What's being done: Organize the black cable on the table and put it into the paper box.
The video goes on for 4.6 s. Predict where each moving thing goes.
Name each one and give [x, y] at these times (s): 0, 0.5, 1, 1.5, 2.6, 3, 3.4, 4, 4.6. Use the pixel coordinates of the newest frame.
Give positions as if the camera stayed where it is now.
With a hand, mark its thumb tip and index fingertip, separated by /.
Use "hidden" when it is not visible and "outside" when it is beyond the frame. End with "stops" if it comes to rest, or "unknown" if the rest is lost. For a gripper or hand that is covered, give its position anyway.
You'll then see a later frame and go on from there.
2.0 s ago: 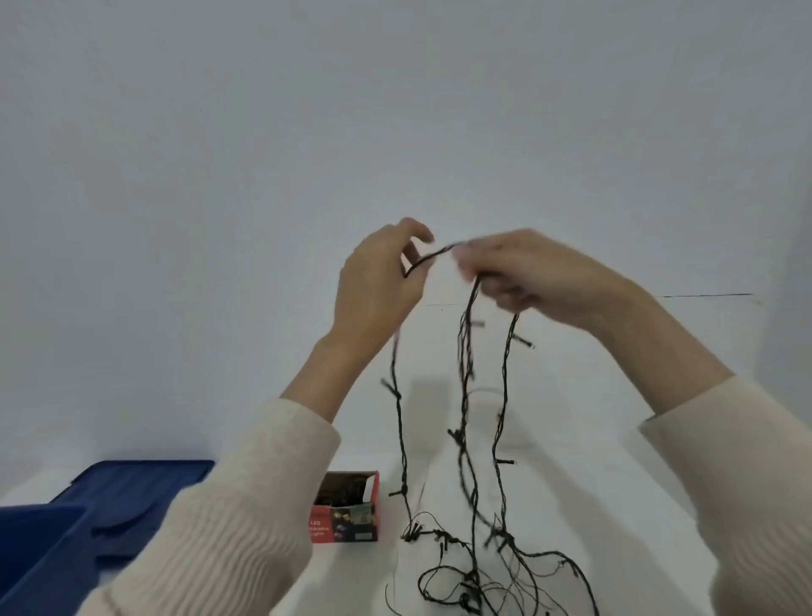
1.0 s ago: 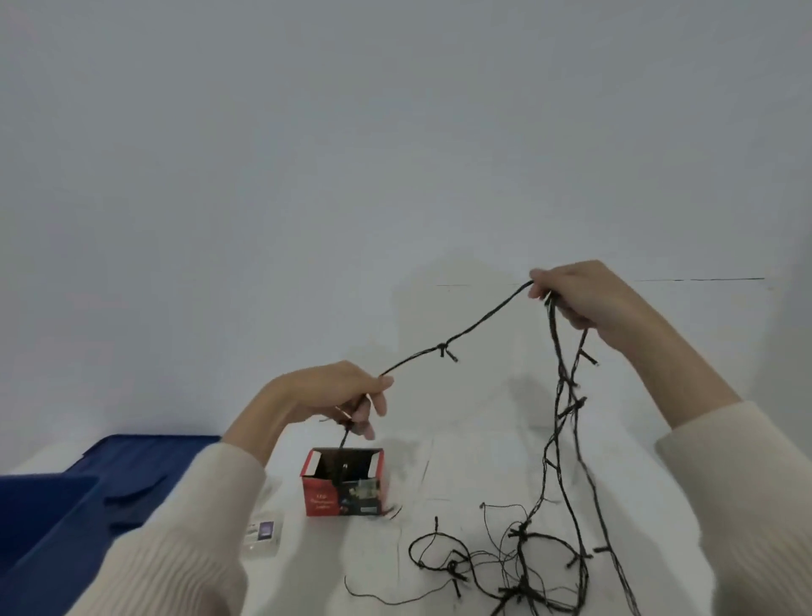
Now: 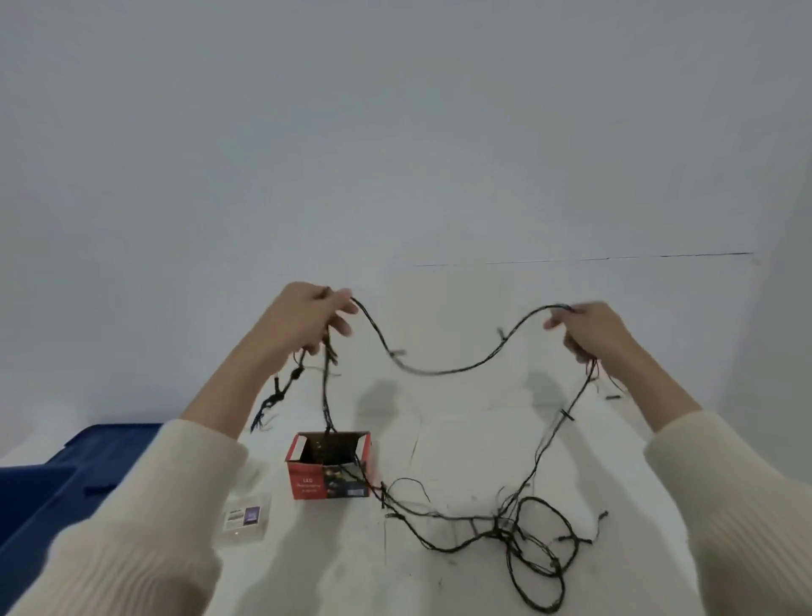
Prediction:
black string-light cable: [488, 470] [453, 437] [426, 434] [437, 459] [465, 399] [453, 272] [443, 205] [466, 269] [466, 356]
left hand: [346, 286]/[350, 312] [411, 271]/[417, 292] [349, 280]/[360, 298] [397, 283]/[414, 301] [309, 228]/[310, 238] [235, 262]/[236, 264] [306, 356]/[308, 364] [266, 373]/[271, 377] [415, 263]/[412, 252]
right hand: [554, 313]/[547, 331] [507, 284]/[495, 273] [517, 300]/[524, 318] [466, 279]/[474, 297] [445, 375]/[451, 383] [500, 274]/[500, 268] [486, 154]/[488, 140] [537, 145]/[521, 141] [459, 164]/[432, 149]

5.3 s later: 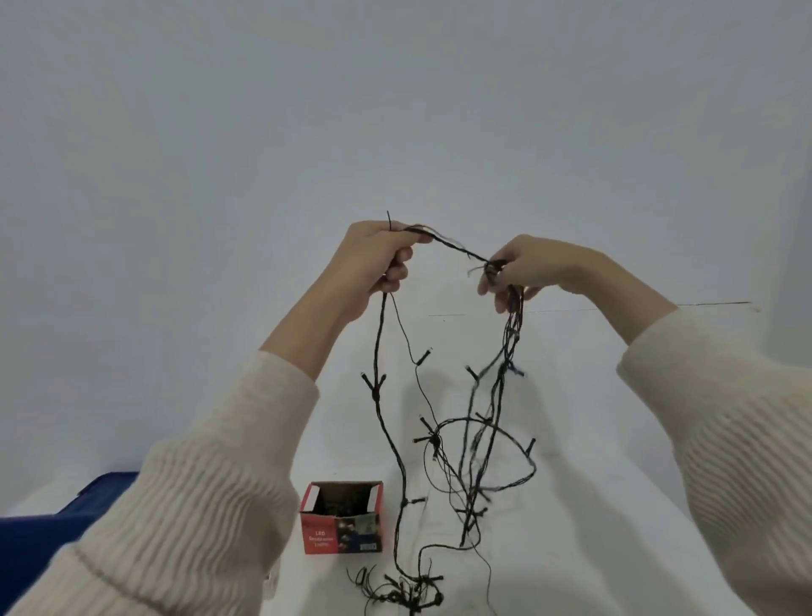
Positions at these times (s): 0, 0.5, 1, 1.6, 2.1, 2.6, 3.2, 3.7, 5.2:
black string-light cable: [463, 438] [469, 449] [492, 444] [495, 472] [503, 474] [456, 464] [456, 464] [450, 474] [415, 394]
left hand: [415, 238]/[429, 242] [428, 332]/[432, 341] [402, 405]/[410, 416] [404, 411]/[406, 416] [463, 453]/[455, 426] [494, 312]/[489, 300] [458, 296]/[457, 297] [447, 308]/[456, 275] [445, 341]/[445, 355]
right hand: [493, 286]/[481, 295] [506, 251]/[478, 247] [529, 240]/[496, 231] [524, 272]/[503, 273] [500, 301]/[482, 298] [471, 296]/[466, 297] [473, 283]/[465, 279] [481, 282]/[466, 274] [522, 216]/[504, 195]

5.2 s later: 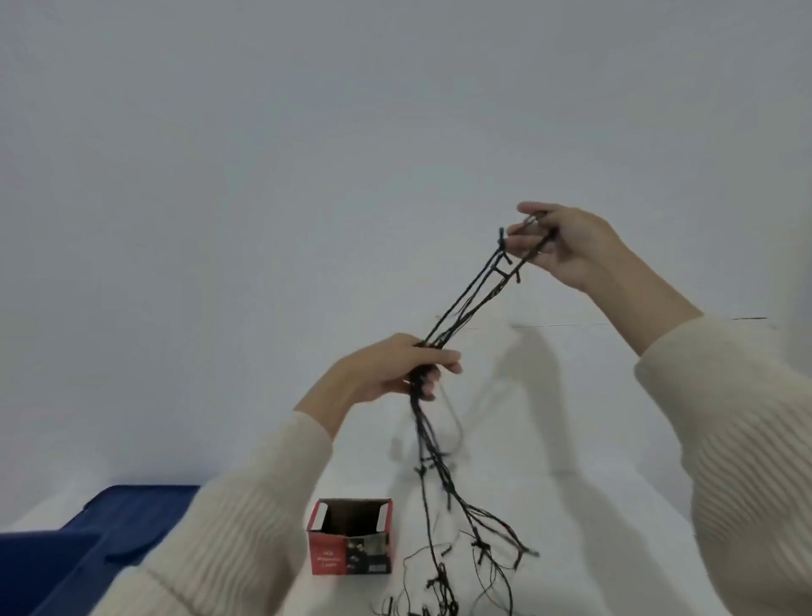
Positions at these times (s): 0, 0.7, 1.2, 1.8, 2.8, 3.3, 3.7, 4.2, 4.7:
black string-light cable: [429, 413] [388, 338] [439, 416] [431, 387] [310, 412] [298, 390] [312, 401] [370, 511] [352, 532]
left hand: [459, 359]/[459, 372] [404, 271]/[405, 282] [465, 275]/[468, 286] [324, 403]/[327, 405] [324, 419]/[311, 431] [298, 369]/[316, 359] [311, 374]/[324, 372] [378, 500]/[383, 495] [356, 539]/[362, 544]
right hand: [538, 232]/[519, 210] [507, 436]/[496, 429] [388, 386]/[393, 356] [439, 373]/[452, 392] [342, 388]/[331, 397] [310, 396]/[304, 393] [353, 446]/[345, 431] [386, 472]/[369, 467] [358, 520]/[359, 516]

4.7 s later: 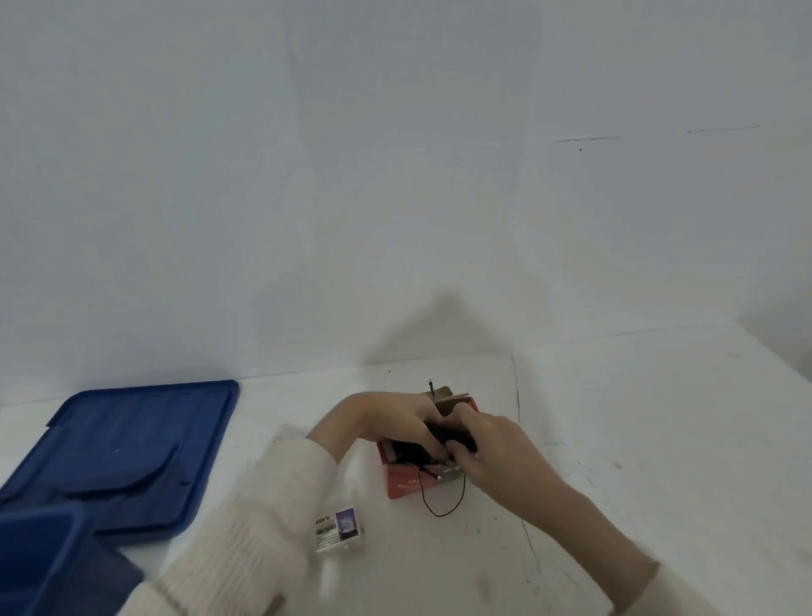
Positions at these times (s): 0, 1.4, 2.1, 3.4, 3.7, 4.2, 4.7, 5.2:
black string-light cable: [438, 445] [433, 443] [442, 451] [422, 447] [399, 456] [416, 453] [413, 455] [427, 461]
left hand: [447, 455]/[449, 453] [416, 418]/[415, 423] [446, 441]/[468, 433] [381, 388]/[380, 374] [385, 394]/[373, 392] [392, 365]/[391, 351] [391, 389]/[394, 373] [392, 446]/[400, 426]
right hand: [447, 432]/[444, 425] [444, 420]/[435, 428] [449, 467]/[421, 469] [467, 425]/[434, 444] [409, 452]/[389, 462] [419, 429]/[391, 429] [428, 436]/[407, 437] [460, 450]/[448, 416]

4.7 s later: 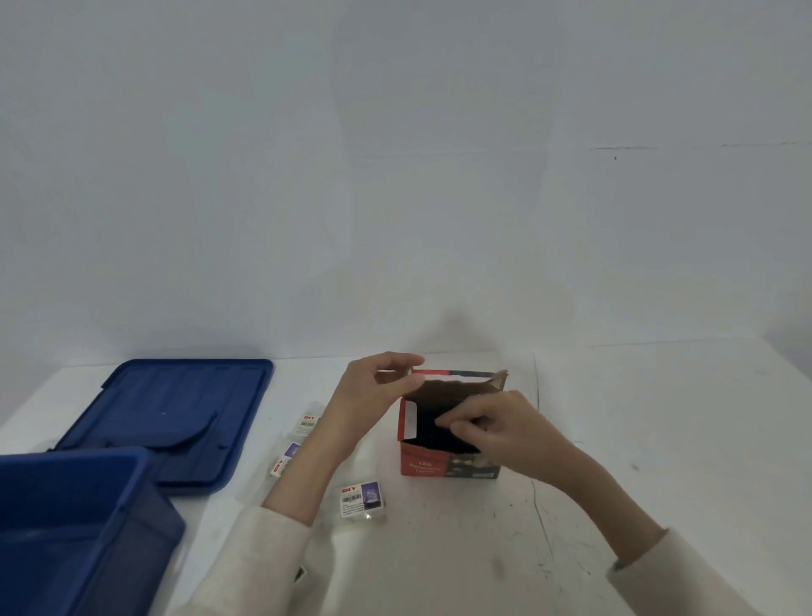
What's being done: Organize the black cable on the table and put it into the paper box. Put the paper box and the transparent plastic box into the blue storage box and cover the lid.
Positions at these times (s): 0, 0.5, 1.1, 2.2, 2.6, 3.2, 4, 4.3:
red printed paper box: [450, 434] [451, 436] [418, 402] [424, 406] [426, 408] [405, 391] [647, 477] [668, 473]
blue plastic storage box: [76, 533] [76, 533] [76, 533] [313, 446] [627, 478] stops
left hand: [422, 372]/[425, 357] [418, 426]/[427, 408] [397, 402]/[401, 383] [109, 454]/[91, 388] [496, 455]/[481, 433] [434, 420]/[446, 355] [675, 440]/[608, 396] [642, 431]/[611, 410]
right hand: [454, 418]/[434, 418] [483, 435]/[473, 403] [451, 426]/[440, 393] [441, 400]/[412, 325] [728, 440]/[688, 392] [703, 432]/[683, 403] [733, 374]/[681, 387] [732, 373]/[680, 392]

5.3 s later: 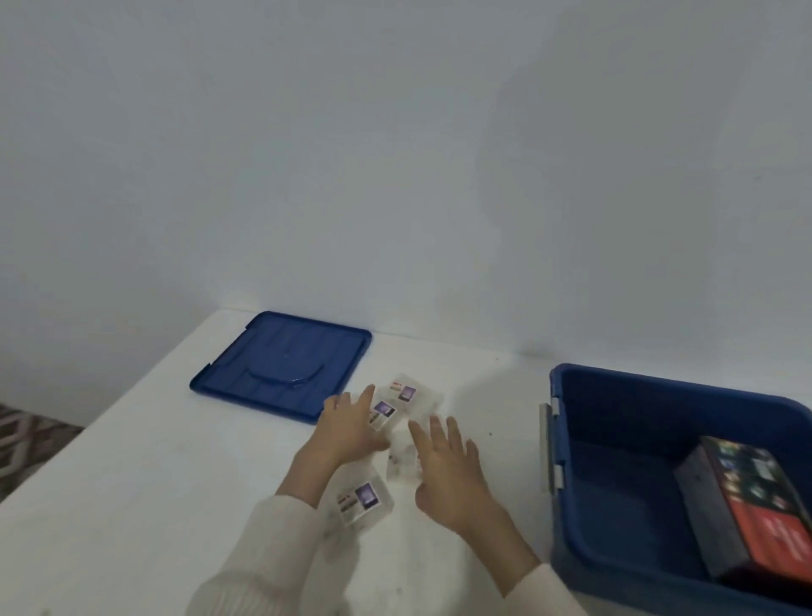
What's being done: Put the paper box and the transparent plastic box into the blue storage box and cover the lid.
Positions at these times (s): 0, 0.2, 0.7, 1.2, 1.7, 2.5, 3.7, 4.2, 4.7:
small clear plastic box with purple label: [374, 420] [375, 419] [477, 348] [679, 475] [659, 464] stops
small clear plastic box with purple label: [405, 464] [415, 456] [559, 345] [724, 374] [685, 359] [621, 370] [617, 376] [611, 365] [625, 363]
left hand: [388, 437]/[366, 386] [383, 435]/[365, 397] [483, 375]/[482, 306] [653, 467]/[652, 448] [657, 403]/[678, 355] [618, 351]/[636, 341] [616, 352]/[616, 336] [606, 348]/[605, 331] [623, 349]/[605, 334]
right hand: [430, 481]/[412, 415] [438, 483]/[433, 433] [553, 360]/[572, 291] [729, 404]/[753, 344] [673, 370]/[716, 313] [661, 369]/[666, 341] [666, 382]/[667, 362] [680, 393]/[644, 347] [617, 390]/[669, 315]

